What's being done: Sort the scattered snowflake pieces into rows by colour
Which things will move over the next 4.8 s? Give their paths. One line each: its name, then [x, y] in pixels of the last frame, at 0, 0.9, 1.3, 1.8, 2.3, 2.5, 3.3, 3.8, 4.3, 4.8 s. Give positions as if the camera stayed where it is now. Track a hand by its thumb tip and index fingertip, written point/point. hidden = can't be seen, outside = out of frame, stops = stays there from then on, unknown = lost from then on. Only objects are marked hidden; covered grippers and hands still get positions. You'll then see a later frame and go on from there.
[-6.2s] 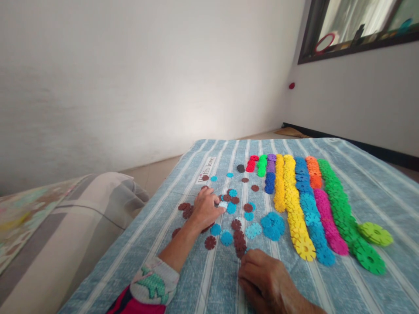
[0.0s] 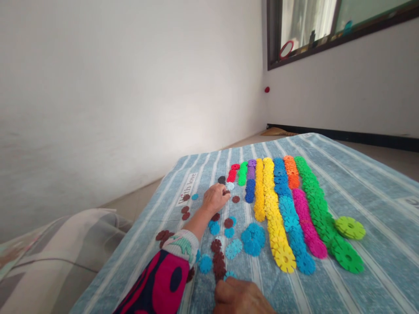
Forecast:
white snowflake piece: hidden [222, 240] [220, 242] [209, 234] [202, 252] [200, 241] [229, 186] stops
left hand: [228, 195]/[226, 195] [221, 247]/[222, 244] [217, 249]/[220, 245] [210, 236]/[209, 236] [204, 251]/[204, 248] [202, 240]/[203, 238] [224, 188]/[228, 186] [205, 188]/[208, 189] [162, 255]/[163, 258] [157, 281]/[160, 284]
right hand: [212, 309]/outside outside outside outside outside outside unknown

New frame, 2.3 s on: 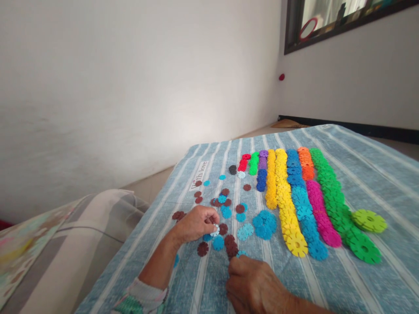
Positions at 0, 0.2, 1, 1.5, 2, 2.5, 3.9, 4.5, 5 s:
white snowflake piece: [215, 230] [212, 221] [239, 174] stops
left hand: [216, 229]/[216, 228] [214, 220]/[215, 219] [234, 176]/[238, 174] [216, 174]/[219, 175] [178, 230]/[178, 233] [175, 251]/[176, 254] [220, 268]/[220, 270] [215, 243]/[217, 240] [187, 229]/[188, 233]

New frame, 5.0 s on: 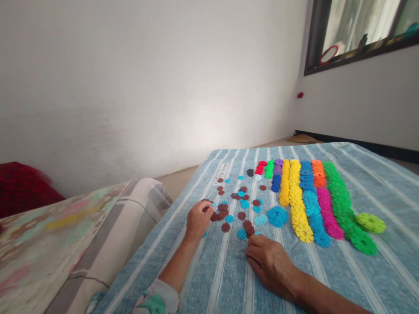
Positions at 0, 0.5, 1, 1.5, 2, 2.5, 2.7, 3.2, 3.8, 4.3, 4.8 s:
light blue snowflake piece: [214, 209] [214, 209] [213, 207] [213, 207] [254, 213] [257, 213] [258, 213] [258, 214] hidden hidden hidden
left hand: [214, 210]/[214, 213] [212, 207]/[213, 208] [213, 210]/[213, 209] [213, 211]/[214, 207] [253, 217]/[254, 214] [252, 218]/[253, 215] [255, 220]/[255, 218] [256, 221]/[257, 215] [258, 221]/[260, 220] [258, 222]/[262, 219] [255, 222]/[258, 217]
right hand: [250, 258]/[254, 270] [250, 258]/[254, 269] [250, 257]/[254, 268] [250, 257]/[253, 269] [249, 257]/[252, 266] [246, 258]/[247, 262] [243, 262]/[246, 263] [246, 259]/[247, 263] [243, 253]/[246, 259] [238, 252]/[245, 258] [237, 252]/[247, 260]

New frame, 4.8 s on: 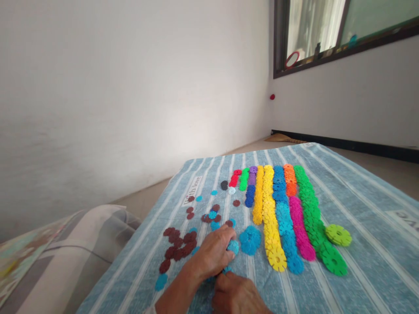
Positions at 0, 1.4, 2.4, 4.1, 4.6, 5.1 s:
stack of light blue snowflake pieces: [233, 248] [230, 246] [227, 246] [232, 192] [232, 191] [232, 195]
left hand: [228, 256]/[231, 249] [223, 251]/[224, 254] [229, 251]/[230, 256] [228, 194]/[231, 194] [230, 195]/[232, 193] [204, 211]/[206, 211]
right hand: [209, 300]/[220, 310] [225, 287]/[224, 295] [231, 274]/[223, 260] unknown

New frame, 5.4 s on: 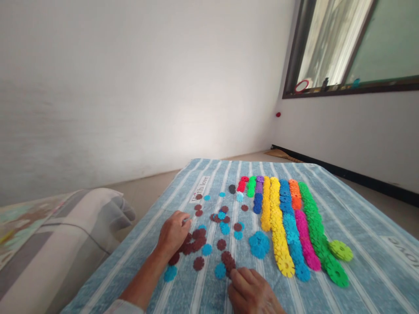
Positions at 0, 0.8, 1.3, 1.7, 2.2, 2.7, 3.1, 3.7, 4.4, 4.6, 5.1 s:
blue snowflake piece: hidden hidden hidden hidden [242, 276] [242, 276] [242, 282] [259, 249] [258, 253] stops
left hand: [189, 220]/[191, 221] [184, 220]/[186, 223] [181, 220]/[184, 223] [182, 220]/[184, 224] [184, 219]/[185, 222] [185, 219]/[186, 222] [186, 218]/[187, 220] [187, 218]/[187, 220] [186, 218]/[187, 219] [186, 218]/[187, 219] [223, 232]/[224, 238]
right hand: [236, 286]/[232, 295] [234, 296]/[238, 306] [236, 296]/[240, 307] [234, 302]/outside [248, 285]/[246, 277] [245, 283]/[243, 273] [244, 289]/[242, 281] [266, 249]/[262, 247] [246, 285]/[246, 303] [252, 277]/[250, 289] [247, 283]/[247, 298]

